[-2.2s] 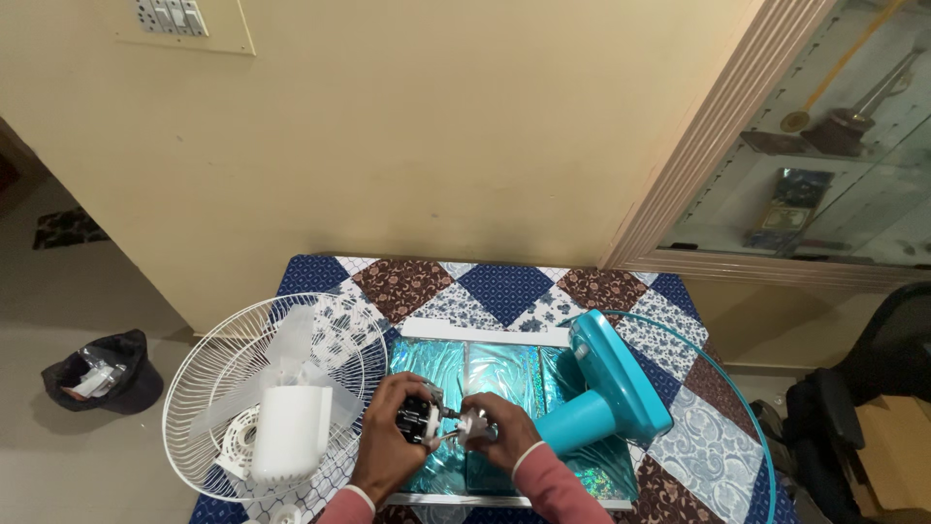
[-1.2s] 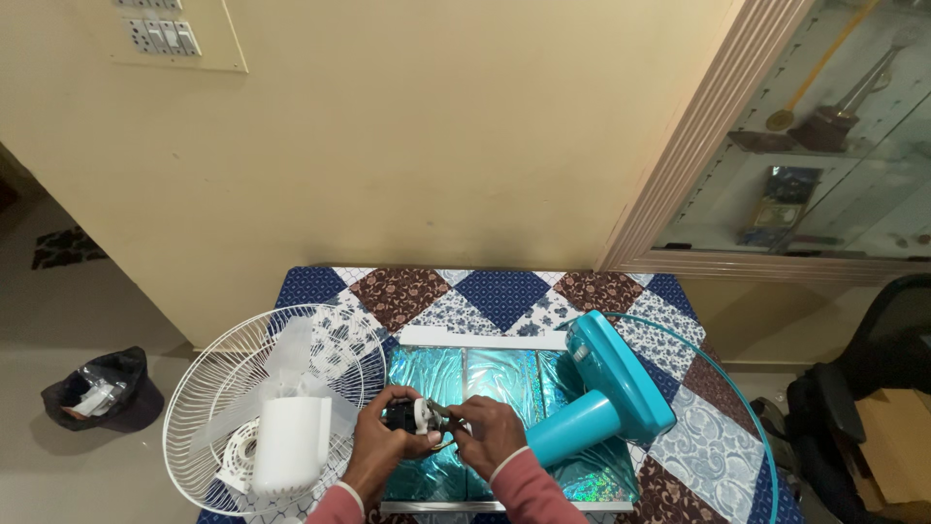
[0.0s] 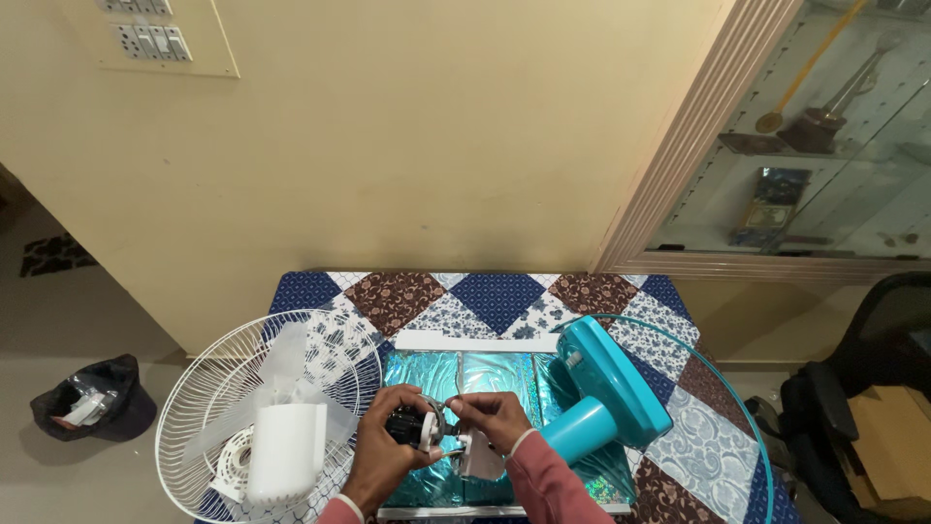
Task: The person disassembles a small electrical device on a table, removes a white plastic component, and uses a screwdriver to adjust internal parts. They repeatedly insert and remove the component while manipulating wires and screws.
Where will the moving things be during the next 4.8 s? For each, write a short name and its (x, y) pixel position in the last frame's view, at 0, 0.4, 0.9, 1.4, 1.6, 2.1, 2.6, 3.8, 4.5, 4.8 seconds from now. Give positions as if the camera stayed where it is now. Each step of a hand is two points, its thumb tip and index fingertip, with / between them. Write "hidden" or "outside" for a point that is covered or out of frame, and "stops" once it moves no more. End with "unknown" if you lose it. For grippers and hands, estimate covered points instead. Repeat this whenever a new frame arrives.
white plastic neck bracket: (483, 454) (479, 462) (480, 451) (494, 456) (494, 458) (485, 462) (481, 440) (475, 431) (488, 434) (484, 427)
left hand: (440, 458)/(426, 415) (450, 463)/(439, 420) (445, 460)/(432, 416) (448, 466)/(435, 422) (448, 467)/(435, 423) (439, 463)/(424, 419) (436, 448)/(419, 410) (434, 446)/(421, 405) (450, 468)/(427, 420) (453, 473)/(435, 427)
right hand: (458, 406)/(453, 408) (472, 391)/(450, 387) (455, 407)/(450, 392) (463, 410)/(477, 435) (465, 404)/(465, 427) (452, 435)/(452, 394) (455, 434)/(447, 416) (462, 457)/(443, 418) (456, 419)/(457, 419) (463, 406)/(467, 418)

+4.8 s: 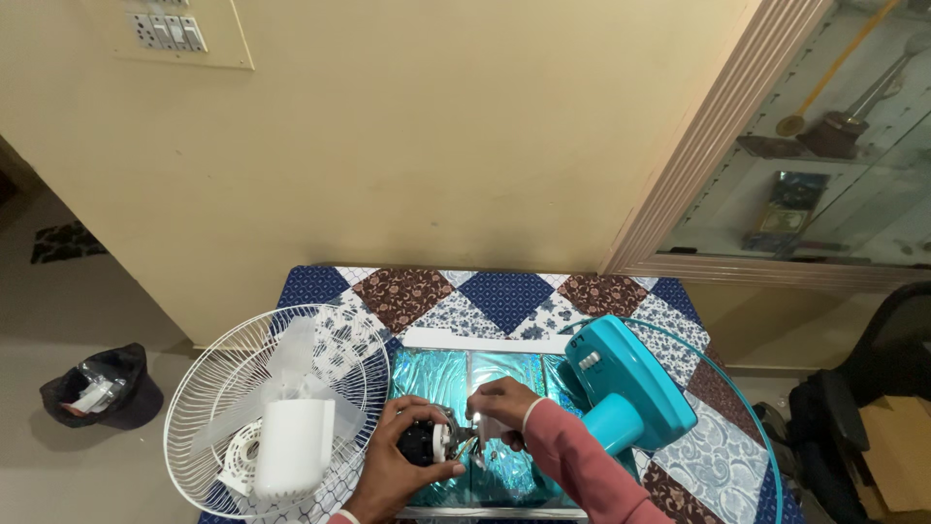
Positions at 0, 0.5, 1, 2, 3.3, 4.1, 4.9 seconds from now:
black fan motor with white gearbox: (426, 442) (432, 445) (424, 435) (416, 423) (421, 433) (440, 451) (440, 438)
white plastic neck bracket: (490, 426) (494, 428) (500, 442) hidden hidden (508, 480) (501, 472)
left hand: (460, 472)/(443, 425) (464, 456)/(439, 430) (449, 446)/(433, 422) (442, 437)/(426, 418) (456, 451)/(435, 428) (461, 483)/(443, 452) (447, 465)/(427, 395)
right hand: (470, 405)/(473, 417) (467, 407)/(476, 416) (459, 417)/(463, 418) (452, 440)/(442, 418) (461, 447)/(457, 414) (468, 486)/(413, 397) (465, 469)/(426, 411)

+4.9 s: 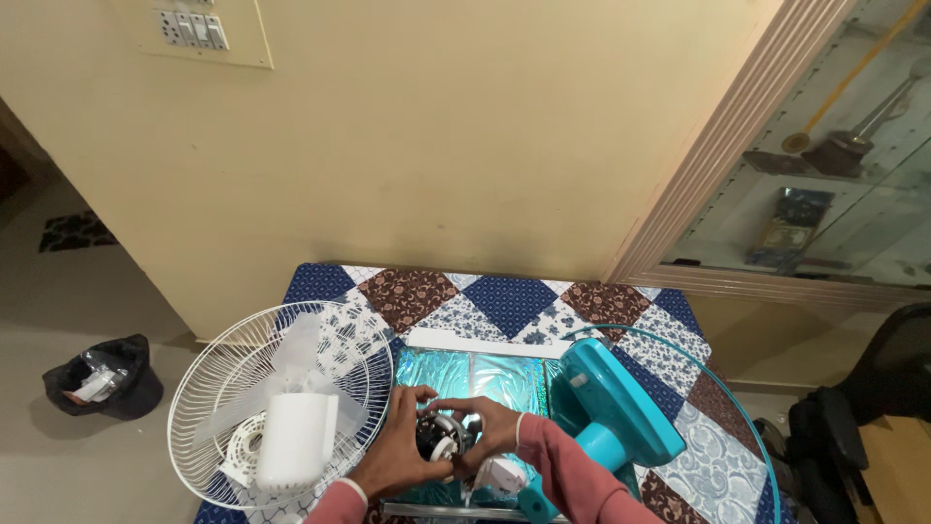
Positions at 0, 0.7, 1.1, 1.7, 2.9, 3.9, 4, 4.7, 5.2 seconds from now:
black fan motor with white gearbox: (441, 438) (445, 401) (445, 403) (444, 402) (448, 407) (442, 406) (443, 404) (440, 416) (437, 427)
white plastic neck bracket: (500, 475) (486, 440) (485, 437) (488, 425) (476, 391) (473, 382) (474, 380) (473, 402) (460, 405)
left hand: (448, 466)/(429, 395) (441, 408)/(426, 374) (443, 411)/(427, 381) (442, 408)/(425, 387) (438, 410)/(413, 407) (390, 480)/(384, 471) (378, 489)/(373, 481) (274, 501)/(270, 494) outside
right hand: (464, 470)/(428, 412) (466, 425)/(458, 387) (464, 424)/(463, 392) (463, 411)/(473, 385) (486, 362)/(480, 363) (463, 398)/(463, 371) (463, 397)/(462, 370) (419, 437)/(409, 435) outside

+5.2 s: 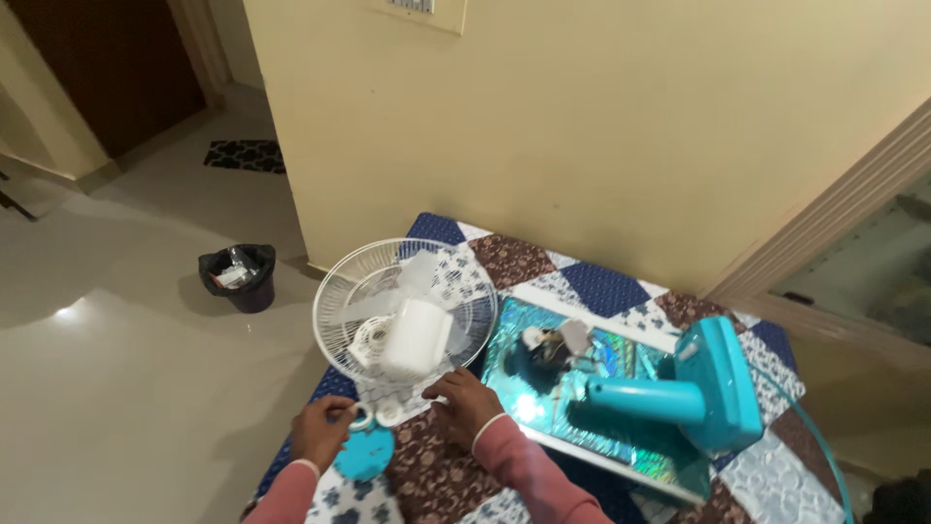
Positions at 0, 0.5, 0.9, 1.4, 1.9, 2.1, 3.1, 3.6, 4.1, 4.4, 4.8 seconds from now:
left hand: (354, 412)/(352, 410) (354, 433)/(355, 428) (338, 436)/(341, 433) (342, 439)/(347, 433) (399, 434)/(399, 431) (451, 426)/(452, 420) (518, 416)/(517, 410) (525, 404)/(526, 401) (520, 401)/(522, 396) (520, 403)/(521, 398) (522, 411)/(522, 407)
right hand: (439, 411)/(430, 399) (420, 435)/(415, 424) (416, 448)/(405, 430) (371, 457)/(365, 443) (512, 433)/(518, 425) (569, 438)/(576, 429) (569, 443)/(562, 427) (570, 456)/(564, 439) (577, 445)/(585, 428) (574, 436)/(573, 430) (574, 456)/(574, 443)

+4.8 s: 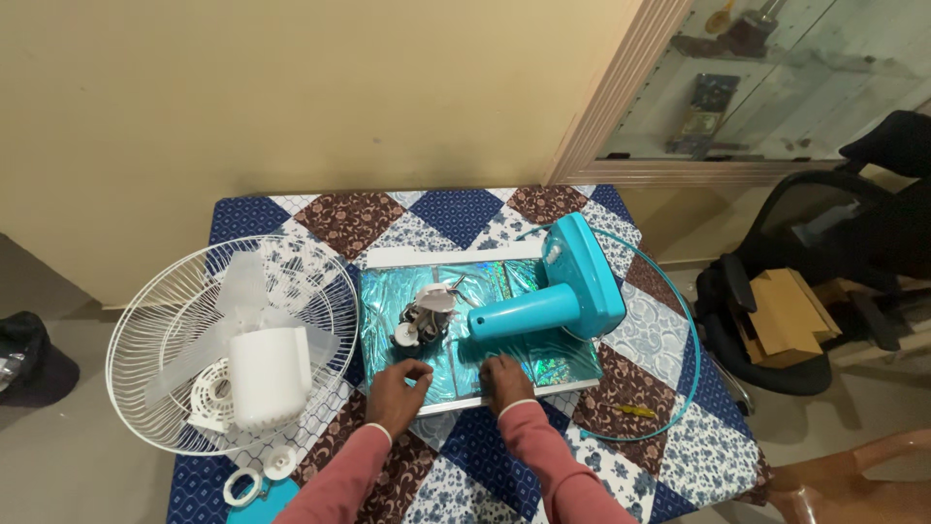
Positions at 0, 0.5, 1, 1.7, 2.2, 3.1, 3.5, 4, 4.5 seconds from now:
black fan motor with white gearbox: (419, 329) (419, 329) (415, 324) (413, 325) (412, 323) (404, 318) stops
left hand: (429, 377)/(428, 371) (417, 360)/(415, 349) (400, 329)/(395, 321) (405, 331)/(402, 325) stops
right hand: (492, 383)/(487, 373) (436, 344)/(433, 337) (424, 332)/(423, 327) (424, 328)/(422, 326) (420, 329)/(421, 326) (417, 334)/(422, 327) (416, 326)/(425, 326) (424, 336)/(426, 326) (413, 332)/(424, 329)

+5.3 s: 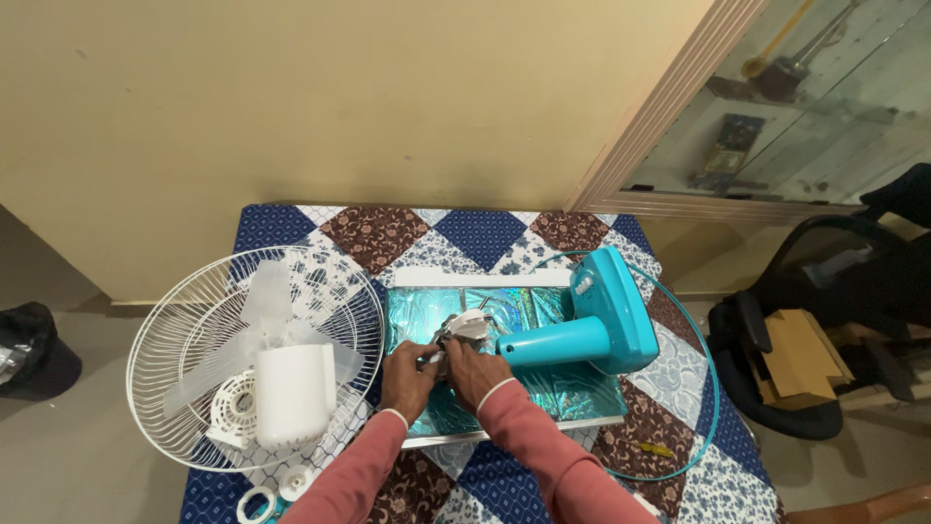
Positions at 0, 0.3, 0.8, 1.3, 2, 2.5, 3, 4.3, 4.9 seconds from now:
black fan motor with white gearbox: (441, 349) (441, 347) (464, 352) (564, 392) (564, 392) (564, 392) (564, 392) (503, 384) (506, 375)
yellow-handled screwdriver: (655, 448) (655, 448) (655, 448) (656, 451) (657, 455) (679, 431) (596, 403) (522, 375) (524, 374)
left hand: (435, 363)/(435, 347) (434, 364)/(436, 349) (449, 366)/(437, 346) (579, 409)/(581, 396) (673, 451)/(679, 441) (641, 435)/(649, 425) (520, 425)/(522, 410) (488, 397)/(482, 364) (495, 385)/(484, 359)
right hand: (452, 369)/(456, 350) (450, 362)/(455, 353) (499, 363)/(514, 379) (641, 437)/(647, 440) (681, 490)/(666, 469) (690, 449)/(692, 437) (603, 416)/(603, 405) (529, 382)/(527, 368) (527, 378)/(527, 368)

